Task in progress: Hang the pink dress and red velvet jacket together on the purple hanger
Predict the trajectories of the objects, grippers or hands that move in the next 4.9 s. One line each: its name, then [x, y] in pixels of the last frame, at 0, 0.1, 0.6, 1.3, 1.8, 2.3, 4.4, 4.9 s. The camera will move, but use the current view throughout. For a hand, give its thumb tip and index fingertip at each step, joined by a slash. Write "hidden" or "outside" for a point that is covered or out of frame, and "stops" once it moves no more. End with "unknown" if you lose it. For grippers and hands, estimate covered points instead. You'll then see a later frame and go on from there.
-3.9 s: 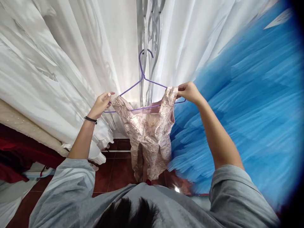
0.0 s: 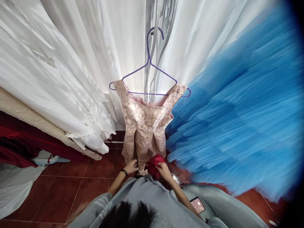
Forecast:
red velvet jacket: [154, 166] [156, 158] [160, 149] [139, 175] [156, 151] [152, 146] hidden hidden
left hand: [144, 165]/[143, 155] [145, 162]/[144, 147] [137, 131]/[137, 131] [93, 183]/[97, 186] [148, 123]/[149, 123] [153, 136]/[155, 123] unknown
right hand: [157, 167]/[159, 170] [159, 163]/[160, 166] [192, 136]/[187, 132] [181, 141]/[181, 152] [176, 120]/[169, 121] [159, 134]/[160, 125] unknown

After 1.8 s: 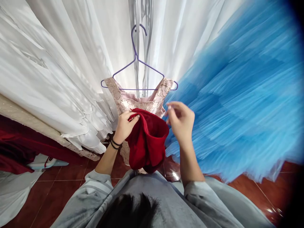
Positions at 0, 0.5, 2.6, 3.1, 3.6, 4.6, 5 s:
red velvet jacket: [147, 141] [144, 137] hidden hidden [138, 100] [139, 83] [135, 75]
left hand: [138, 115]/[140, 116] [145, 128]/[146, 116] unknown
right hand: [162, 109]/[157, 111] [149, 125]/[151, 118] unknown

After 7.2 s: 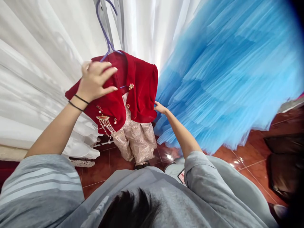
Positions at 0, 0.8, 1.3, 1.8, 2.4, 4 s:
red velvet jacket: [124, 89] [127, 89] [115, 89] [119, 86] [123, 86] [127, 97]
left hand: [114, 85]/[108, 68] [97, 114]/[94, 118] [83, 116]/[81, 103] [91, 116]/[70, 99] [118, 92]/[110, 89] [102, 66]/[104, 67]
right hand: [151, 108]/[149, 101] [168, 117]/[168, 116] [169, 121]/[167, 119] [167, 113]/[166, 108] [129, 86]/[133, 77] [146, 93]/[126, 91]

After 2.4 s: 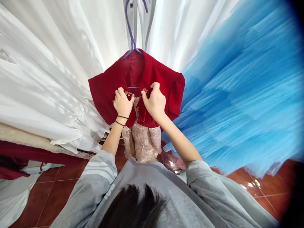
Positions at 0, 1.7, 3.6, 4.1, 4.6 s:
red velvet jacket: [137, 87] [140, 99] [141, 102] [141, 102] [139, 99]
left hand: [132, 94]/[124, 89] [121, 66]/[123, 68] unknown
right hand: [145, 90]/[150, 80] [173, 108]/[149, 102] unknown

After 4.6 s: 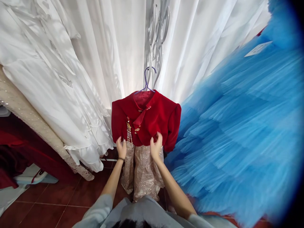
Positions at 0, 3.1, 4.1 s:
pink brocade dress: [143, 166] [141, 141] [144, 153]
red velvet jacket: [145, 120] [114, 137] [121, 154]
left hand: [123, 142]/[123, 138] [112, 99]/[110, 100] [107, 126]/[110, 126]
right hand: [154, 139]/[156, 131] [167, 105]/[167, 103] [174, 122]/[173, 120]

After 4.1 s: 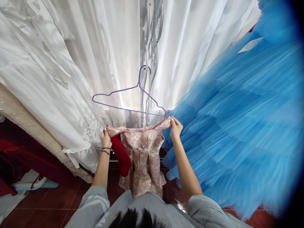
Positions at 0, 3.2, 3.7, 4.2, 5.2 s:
pink brocade dress: [144, 152] [148, 182] [146, 159] [136, 154] [133, 148]
left hand: [106, 127]/[109, 126] [128, 182]/[130, 184] [105, 142]/[106, 140] [104, 116]/[100, 117] [104, 115]/[101, 114]

